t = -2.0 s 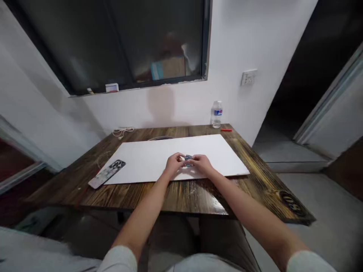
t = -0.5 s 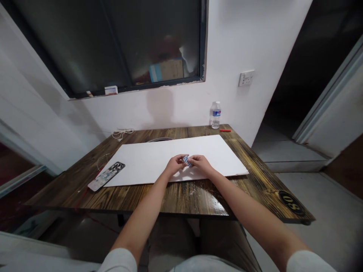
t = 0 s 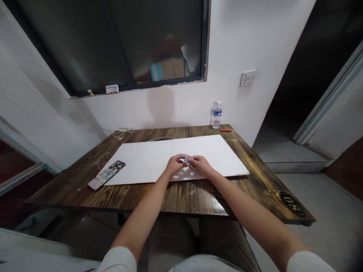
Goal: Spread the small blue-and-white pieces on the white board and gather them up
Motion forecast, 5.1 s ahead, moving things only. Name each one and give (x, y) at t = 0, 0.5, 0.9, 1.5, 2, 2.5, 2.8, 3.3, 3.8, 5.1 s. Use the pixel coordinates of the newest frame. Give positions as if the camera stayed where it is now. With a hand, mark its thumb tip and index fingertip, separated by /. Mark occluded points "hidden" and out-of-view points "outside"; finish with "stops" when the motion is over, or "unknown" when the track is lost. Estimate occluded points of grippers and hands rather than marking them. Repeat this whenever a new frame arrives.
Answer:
right hand: (187, 159)/(190, 165) (187, 157)/(189, 165) (187, 158)/(190, 167) (194, 152)/(193, 159) (190, 163)/(188, 160) (189, 160)/(188, 160) (189, 158)/(189, 160) (188, 158)/(190, 160) (191, 155)/(193, 158) (191, 158)/(195, 161)

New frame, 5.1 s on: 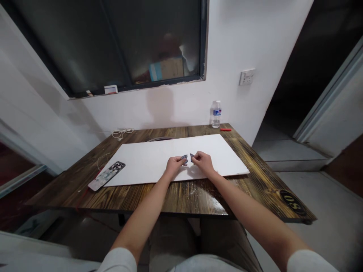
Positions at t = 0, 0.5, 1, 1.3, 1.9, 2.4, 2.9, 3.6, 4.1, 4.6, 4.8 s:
bunch of small blue-and-white pieces: (187, 159) (187, 161) (189, 161) (191, 161) (189, 160) (183, 161) (186, 160) (185, 162) (193, 166) (190, 166) (187, 164)
left hand: (189, 159)/(188, 160) (190, 160)/(189, 163) (189, 160)/(191, 167) (193, 164)/(193, 166) (188, 161)/(188, 163) (177, 161)/(181, 160) (185, 163)/(187, 160) (177, 162)/(176, 158) (192, 172)/(196, 166) (179, 161)/(180, 162) (186, 164)/(188, 160)
right hand: (191, 158)/(195, 161) (186, 162)/(191, 163) (187, 161)/(193, 163) (191, 164)/(193, 160) (188, 162)/(193, 157) (187, 168)/(184, 164) (188, 173)/(186, 174) (188, 167)/(188, 169) (193, 154)/(190, 160) (193, 169)/(190, 170) (190, 178)/(183, 171)

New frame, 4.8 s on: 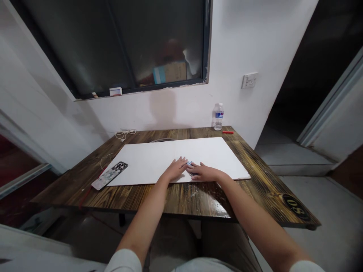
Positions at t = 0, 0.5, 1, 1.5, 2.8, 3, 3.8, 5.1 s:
left hand: (188, 165)/(189, 161) (187, 165)/(188, 168) (192, 172)/(194, 163) (185, 164)/(183, 168) (183, 168)/(185, 164) (179, 163)/(182, 160) (179, 160)/(179, 155) (182, 176)/(183, 165)
right hand: (192, 179)/(185, 172) (201, 170)/(197, 164) (193, 164)/(191, 165) (195, 168)/(192, 169) (192, 168)/(191, 164) (190, 171)/(187, 165) (191, 167)/(189, 163) (194, 169)/(191, 164)

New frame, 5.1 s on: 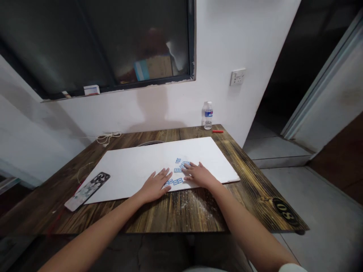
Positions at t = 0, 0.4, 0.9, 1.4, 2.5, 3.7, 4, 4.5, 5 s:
bunch of small blue-and-white pieces: (178, 172) (185, 167) (185, 167) (185, 173) (185, 175) (187, 167) stops
left hand: (171, 187)/(173, 173) (182, 173)/(186, 164) (183, 168)/(184, 159) (184, 180)/(186, 168) (175, 184)/(177, 174) (195, 181)/(198, 171) (193, 182)/(194, 174) (192, 177)/(190, 170) (210, 181)/(213, 173)
right hand: (184, 178)/(181, 171) (187, 175)/(185, 165) (190, 177)/(189, 170) (189, 172)/(195, 175) (194, 177)/(189, 176) (201, 165)/(194, 163) (202, 165)/(195, 163) (212, 158)/(209, 155) (207, 160)/(214, 159)

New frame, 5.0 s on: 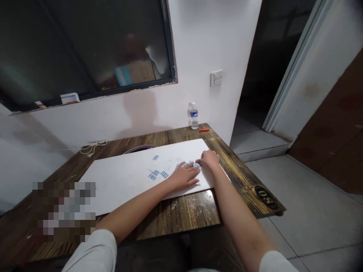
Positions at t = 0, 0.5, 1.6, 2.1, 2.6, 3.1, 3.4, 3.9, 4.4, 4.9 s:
bunch of small blue-and-white pieces: (179, 168) (180, 169) (170, 174) (168, 176) (168, 178) stops
left hand: (198, 180)/(201, 171) (193, 192)/(197, 182) (154, 176)/(156, 170) (153, 176)/(154, 173) (155, 182)/(160, 177) (161, 188)/(165, 176) (162, 188)/(167, 178) (165, 190)/(168, 173) (162, 184)/(164, 171) (160, 182)/(162, 174)
right hand: (196, 160)/(202, 157) (195, 160)/(202, 158) (158, 200)/(155, 184) (175, 162)/(175, 159) (181, 163)/(179, 162) (173, 176)/(170, 169) (172, 178)/(170, 172) (173, 178)/(169, 176) (173, 177)/(171, 174) (171, 181)/(167, 173)

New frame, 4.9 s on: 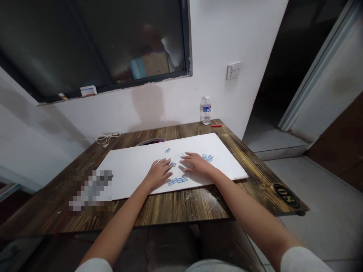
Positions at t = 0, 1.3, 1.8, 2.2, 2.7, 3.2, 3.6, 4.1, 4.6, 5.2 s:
bunch of small blue-and-white pieces: (179, 169) (185, 166) (190, 164) (187, 168) stops
small blue-and-white piece: hidden hidden (204, 155) (204, 157) (196, 155) (179, 159) stops
left hand: (172, 172)/(174, 165) (175, 156)/(174, 153) (182, 161)/(184, 157) (184, 160)/(187, 159) (180, 160)/(182, 160) (180, 159)/(179, 160) stops
right hand: (184, 172)/(179, 164) (201, 141)/(195, 143) (203, 147)/(202, 147) (203, 161)/(205, 155) (194, 155)/(195, 155) (192, 156)/(191, 155) (194, 165)/(196, 163) (194, 165)/(196, 162) (195, 164)/(195, 162) (196, 164)/(198, 162)

